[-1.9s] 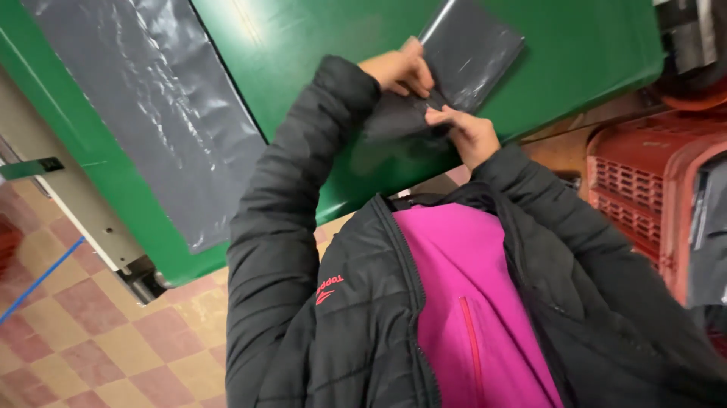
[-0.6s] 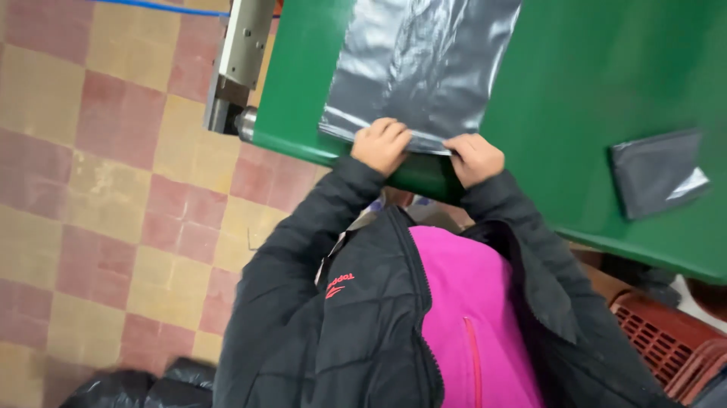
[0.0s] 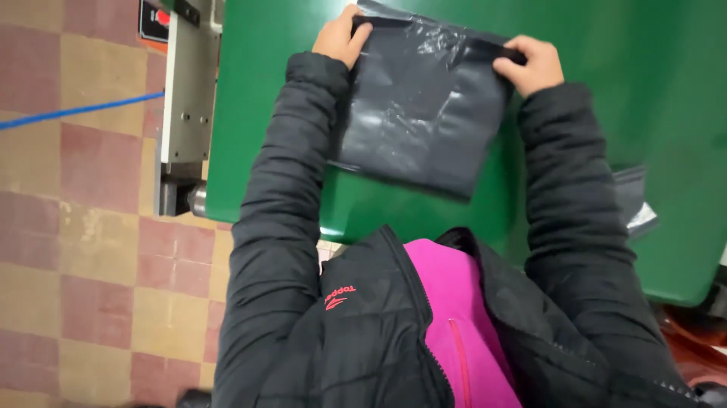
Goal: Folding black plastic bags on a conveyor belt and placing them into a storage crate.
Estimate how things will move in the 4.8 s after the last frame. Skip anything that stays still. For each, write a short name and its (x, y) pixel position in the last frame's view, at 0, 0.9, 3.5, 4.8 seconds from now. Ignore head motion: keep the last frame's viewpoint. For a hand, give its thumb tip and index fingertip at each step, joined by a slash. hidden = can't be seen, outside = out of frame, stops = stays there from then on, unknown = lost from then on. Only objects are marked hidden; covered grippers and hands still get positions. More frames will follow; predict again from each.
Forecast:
black plastic bag: (632, 202) (632, 202) (627, 163) (679, 264)
black plastic bag: (418, 104) (412, 99) (567, 121) (707, 261)
left hand: (370, 25)/(362, 18) (320, 51)/(370, 52) (567, 112)/(578, 99) (640, 255)/(697, 257)
right hand: (497, 62)/(503, 54) (469, 125)/(464, 117) (610, 138)/(684, 130) (694, 272)/(701, 291)

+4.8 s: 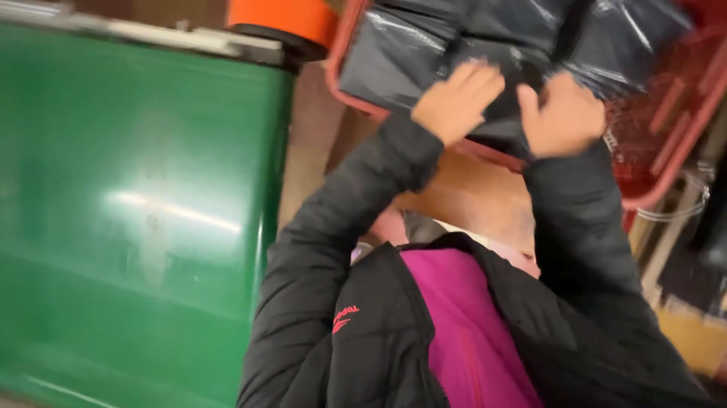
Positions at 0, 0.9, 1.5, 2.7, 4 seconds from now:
black plastic bag: hidden hidden (296, 54) (336, 139) (336, 155)
left hand: (479, 118)/(501, 79) (357, 267)/(360, 262) (356, 246)/(345, 239) (334, 266)/(335, 256) (289, 163)/(317, 154)
right hand: (521, 90)/(546, 98) (313, 238)/(300, 263) (395, 162)/(404, 148) (455, 159)/(455, 140) unknown

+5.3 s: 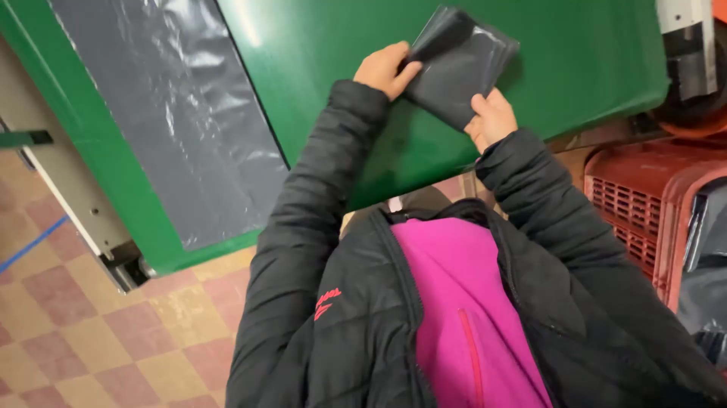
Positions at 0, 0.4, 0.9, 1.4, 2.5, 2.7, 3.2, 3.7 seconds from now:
black plastic bag: (176, 108) (176, 108) (234, 152) (276, 114) (272, 88) (274, 101) (286, 106) (347, 97)
left hand: (417, 67)/(405, 61) (369, 176)/(341, 137) (297, 197)/(280, 178) (239, 182)/(237, 173) (190, 85)/(237, 71) (169, 109)/(220, 85) (248, 163)/(238, 146) (293, 82)/(313, 103)
right hand: (473, 96)/(465, 76) (453, 135)/(461, 119) (303, 201)/(281, 176) (381, 143)/(377, 134) (285, 29)/(279, 22) (307, 90)/(297, 88) (337, 127)/(329, 122) (357, 146)/(347, 132)

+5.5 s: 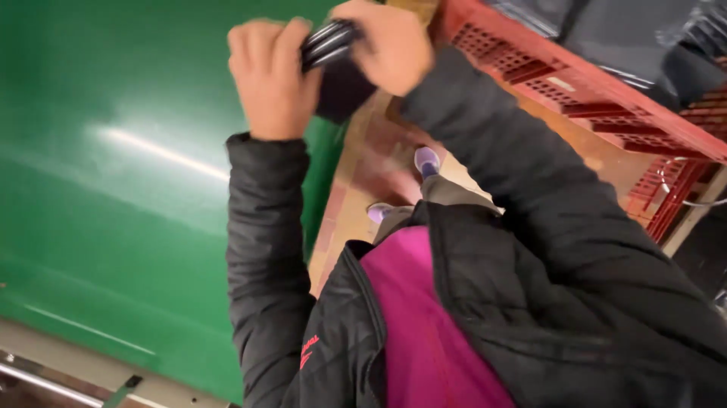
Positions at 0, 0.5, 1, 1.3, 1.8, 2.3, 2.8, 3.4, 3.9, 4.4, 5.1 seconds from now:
black plastic bag: (343, 70) (527, 29) (465, 26) (433, 26) hidden hidden hidden hidden hidden hidden hidden
black plastic bag: (327, 51) (502, 8) (428, 5) (407, 3) hidden hidden hidden hidden hidden hidden hidden
black plastic bag: hidden hidden hidden hidden hidden (274, 83) (295, 107) (282, 142) (288, 125) (287, 137) (279, 151)
left hand: (312, 62)/(302, 25) (484, 37)/outside (441, 64)/(434, 56) (430, 63)/(420, 60) (416, 212)/(392, 220) (345, 235)/(318, 225) (338, 233)/(332, 236) (157, 205)/(161, 201) (160, 142)/(157, 144) (201, 182)/(232, 147) (283, 219)/(277, 216)
right hand: (355, 46)/(338, 11) outside (442, 16)/outside (422, 28)/outside (563, 33)/outside (372, 70)/(375, 38) (399, 97)/(430, 58) (298, 23)/(307, 42) unknown

